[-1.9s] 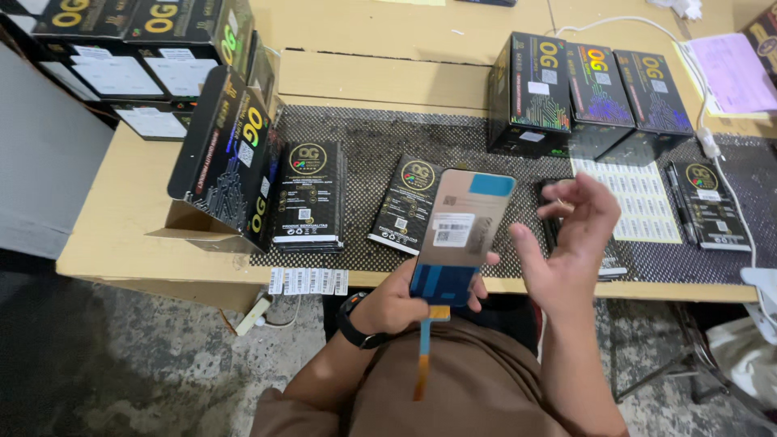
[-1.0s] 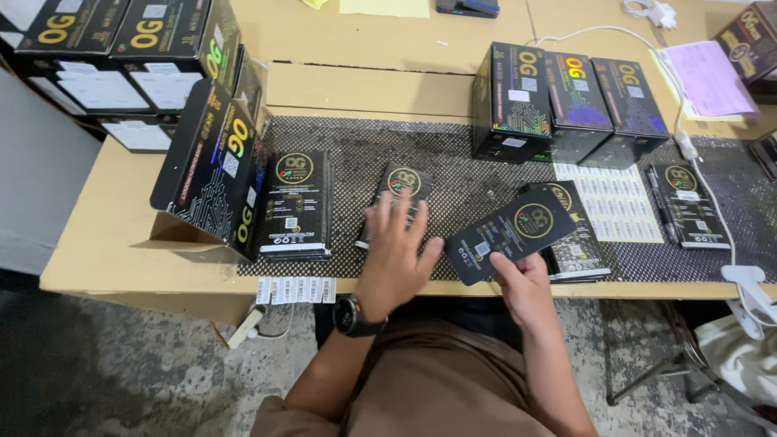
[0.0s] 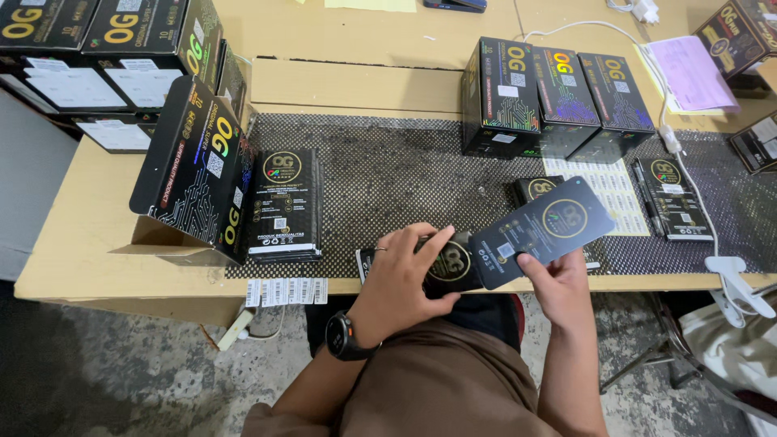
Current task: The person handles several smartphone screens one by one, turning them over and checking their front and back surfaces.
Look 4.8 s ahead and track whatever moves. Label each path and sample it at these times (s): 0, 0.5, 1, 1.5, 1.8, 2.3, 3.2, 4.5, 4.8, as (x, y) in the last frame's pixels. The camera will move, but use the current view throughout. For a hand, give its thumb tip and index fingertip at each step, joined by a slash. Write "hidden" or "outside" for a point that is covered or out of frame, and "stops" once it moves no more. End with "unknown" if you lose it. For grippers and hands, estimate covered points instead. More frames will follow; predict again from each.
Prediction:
smartphone screen with orange flex cable: (539, 232) (482, 237) hidden hidden hidden hidden hidden hidden hidden
black OG screen sleeve: (421, 266) (449, 259) (524, 216) (556, 222) (550, 224) stops
black OG screen sleeve: (282, 202) (282, 202) (282, 202) (296, 202) (293, 209) (311, 206) (443, 259) (369, 219) (369, 219)
smartphone screen with orange flex cable: hidden hidden hidden hidden hidden hidden (511, 260) (416, 195) (419, 199)
left hand: (455, 305)/(453, 232) (461, 303)/(446, 217) (381, 241)/(352, 195) (332, 235)/(299, 196) (324, 231)/(288, 190) (342, 237)/(311, 182) (430, 292)/(457, 246) (436, 283)/(409, 199) (420, 260)/(403, 203)
right hand: (527, 265)/(546, 229) (478, 285)/(488, 232) (537, 260)/(549, 224) (550, 238)/(584, 224) (524, 256)/(580, 218) (508, 251)/(513, 231) (499, 278)/(495, 270) (432, 287)/(432, 278) (445, 279)/(435, 287)

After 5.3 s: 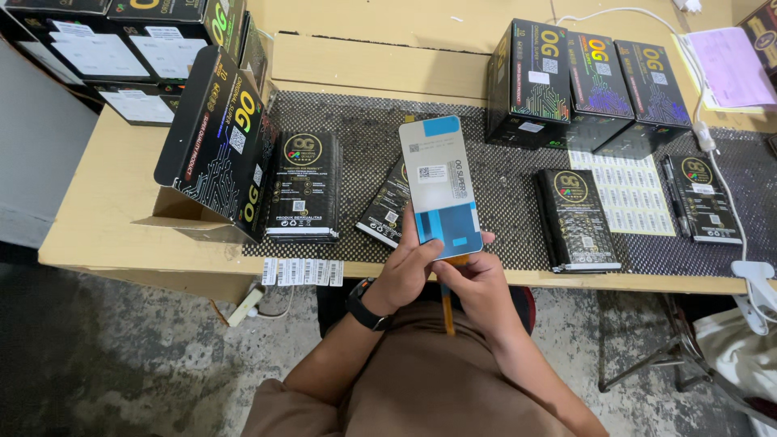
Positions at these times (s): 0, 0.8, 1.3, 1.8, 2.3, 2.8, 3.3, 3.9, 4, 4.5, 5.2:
smartphone screen with orange flex cable: (441, 188) (399, 164) (442, 187) (447, 190) (452, 192) (496, 261) (509, 266) (482, 193) (489, 200) (465, 232) (439, 269)
left hand: (442, 249)/(430, 195) (407, 215)/(404, 174) (444, 256)/(431, 196) (452, 262)/(435, 202) (456, 264)/(443, 200) (475, 323)/(498, 253) (481, 328)/(499, 253) (487, 290)/(481, 230) (484, 289)/(498, 259) (481, 316)/(489, 317) (443, 269)/(447, 254)
right hand: (432, 270)/(433, 272) (442, 312)/(437, 295) (455, 293)/(462, 273) (448, 279)/(489, 221) (473, 283)/(474, 275) (519, 253)/(506, 230) (563, 232)/(520, 180) (481, 217)/(493, 164) (486, 218)/(481, 166) (465, 251)/(450, 186) (445, 287)/(444, 216)

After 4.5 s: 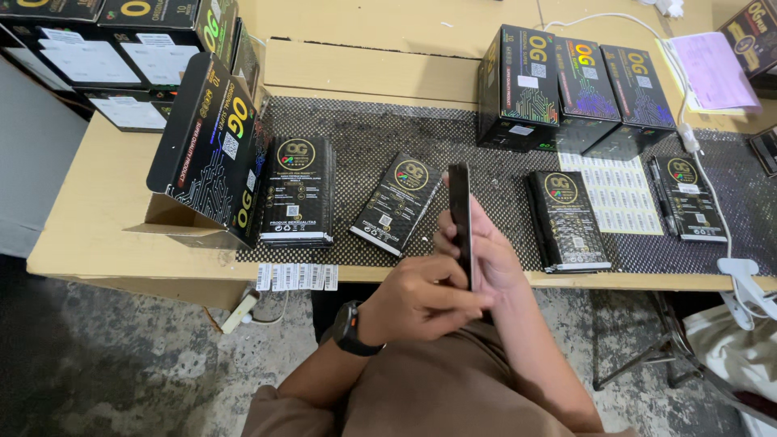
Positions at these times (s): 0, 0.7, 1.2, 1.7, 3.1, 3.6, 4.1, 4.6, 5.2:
smartphone screen with orange flex cable: (463, 231) (437, 268) (510, 219) (481, 196) (474, 215) (473, 224) (473, 229) (468, 225) (485, 243)
clear protective film with OG logo: hidden hidden hidden (481, 197) (483, 288) (468, 296) (461, 299) (468, 225) (486, 244)
left hand: (480, 314)/(487, 314) (441, 267)/(445, 252) (454, 268)/(472, 266) (421, 234)/(424, 235) (418, 265)/(423, 232) (396, 264)/(399, 219) (387, 263)/(392, 221) (398, 255)/(402, 213) (409, 258)/(414, 218)
right hand: (462, 249)/(446, 186) (443, 286)/(441, 216) (518, 229)/(516, 188) (558, 202)/(555, 186) (563, 294)/(559, 292) (550, 309)/(546, 306) (549, 316)/(547, 311) (563, 256)/(566, 239) (568, 284)/(565, 283)

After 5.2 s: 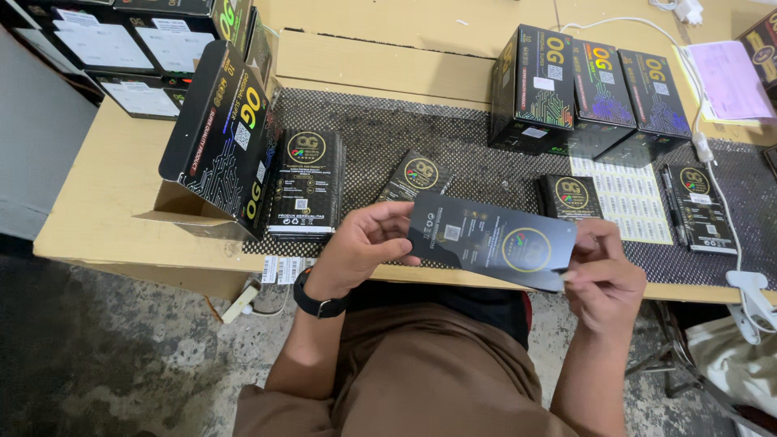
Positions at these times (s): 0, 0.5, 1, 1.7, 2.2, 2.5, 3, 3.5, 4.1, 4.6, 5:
smartphone screen with orange flex cable: (490, 240) (474, 252) (479, 256) (486, 260) (496, 219) (491, 202) (490, 183) (493, 187) (493, 188) (502, 197) (460, 230)
clear protective film with OG logo: (490, 242) (474, 250) (480, 237) (488, 261) (496, 219) (491, 202) (490, 183) (493, 187) (493, 188) (502, 197) (460, 230)
left hand: (412, 253)/(419, 213) (413, 234)/(421, 232) (414, 231)/(422, 239) (423, 239)/(430, 250) (446, 245)/(449, 237) (440, 243)/(442, 233) (462, 252)/(445, 234) (467, 255)/(451, 237) (462, 255)/(448, 241) (478, 264)/(463, 241) (439, 232)/(426, 183)
right hand: (572, 284)/(569, 283) (556, 257)/(555, 258) (563, 242)/(559, 247) (578, 289)/(578, 292) (464, 311)/(460, 248) (569, 240)/(572, 200) (460, 262)/(468, 243) (478, 248)/(478, 249) (511, 235)/(482, 228) (511, 239)/(498, 228) (468, 264)/(465, 244)

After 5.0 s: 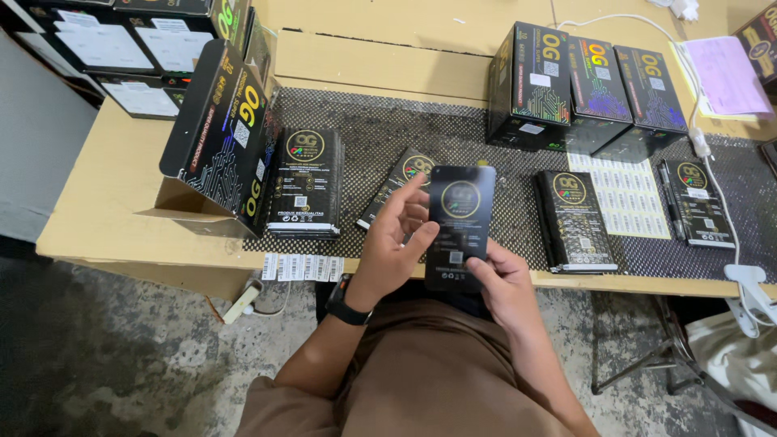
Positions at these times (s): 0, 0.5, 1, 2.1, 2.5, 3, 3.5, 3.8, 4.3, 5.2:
black OG screen sleeve: (397, 192) (397, 192) (397, 192) (397, 192) (397, 192) (397, 192) (397, 192) (404, 194) (433, 238) (480, 249)
smartphone screen with orange flex cable: (459, 229) (412, 178) (219, 171) (445, 208) (472, 229) (418, 190) (495, 217) (528, 218) (583, 220) (527, 237)
clear protective film with OG logo: (459, 229) hidden hidden hidden hidden hidden (495, 217) (528, 218) (583, 220) (527, 237)
small white barcode sticker: (336, 268) (336, 268) (336, 268) (437, 230) (461, 242) (414, 210) hidden hidden hidden hidden
left hand: (438, 232)/(425, 183) (409, 236)/(419, 202) (280, 264)/(269, 181) (429, 286)/(453, 230) (441, 310)/(479, 275) (425, 273)/(442, 211) (460, 276)/(478, 212) (433, 245)/(426, 203) (443, 278)/(441, 222) (473, 303)/(484, 224)
right hand: (468, 264)/(465, 243) (429, 285)/(431, 243) (367, 307)/(346, 284) (428, 238)/(469, 204) (446, 241)/(543, 167) (454, 299)/(478, 236) (480, 256)/(487, 216) (513, 242)/(521, 227) (564, 253)/(575, 233) (514, 277)/(517, 245)

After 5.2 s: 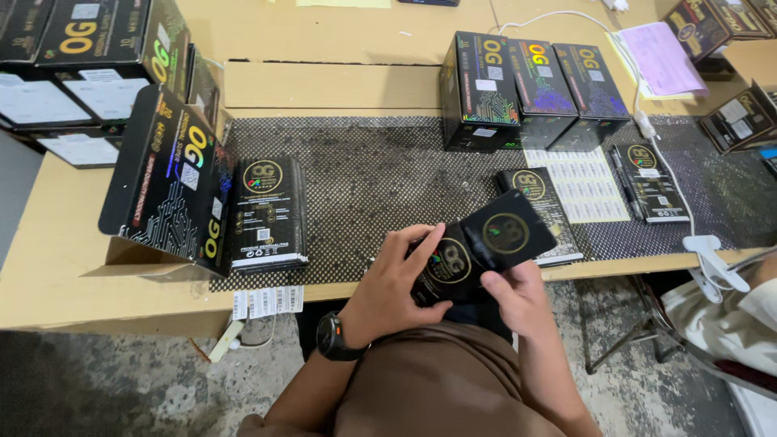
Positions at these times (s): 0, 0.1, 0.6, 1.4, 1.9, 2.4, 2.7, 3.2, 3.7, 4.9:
black OG screen sleeve: (435, 267) (436, 267) (512, 219) (541, 208) (535, 211) stops
black OG screen sleeve: (263, 212) (263, 212) (263, 212) (272, 210) (422, 255) (425, 269) (430, 276) (410, 260) (345, 222) (345, 222)
smartphone screen with orange flex cable: hidden hidden hidden hidden hidden hidden hidden (511, 240) (482, 261) (395, 208)
left hand: (448, 311)/(447, 233) (452, 309)/(444, 231) (375, 255)/(344, 207) (307, 232)/(261, 201) (409, 305)/(417, 244) (408, 306)/(432, 264) (413, 313)/(440, 272) (397, 303)/(419, 248) (442, 311)/(473, 259) (402, 266)/(380, 204)
right hand: (486, 279)/(485, 247) (479, 286)/(481, 238) (506, 256)/(514, 224) (515, 235)/(559, 191) (491, 248)/(477, 261) (491, 264)/(486, 265) (496, 269)/(488, 269) (559, 245)/(555, 253) (508, 229)/(498, 238) (407, 295)/(406, 292)

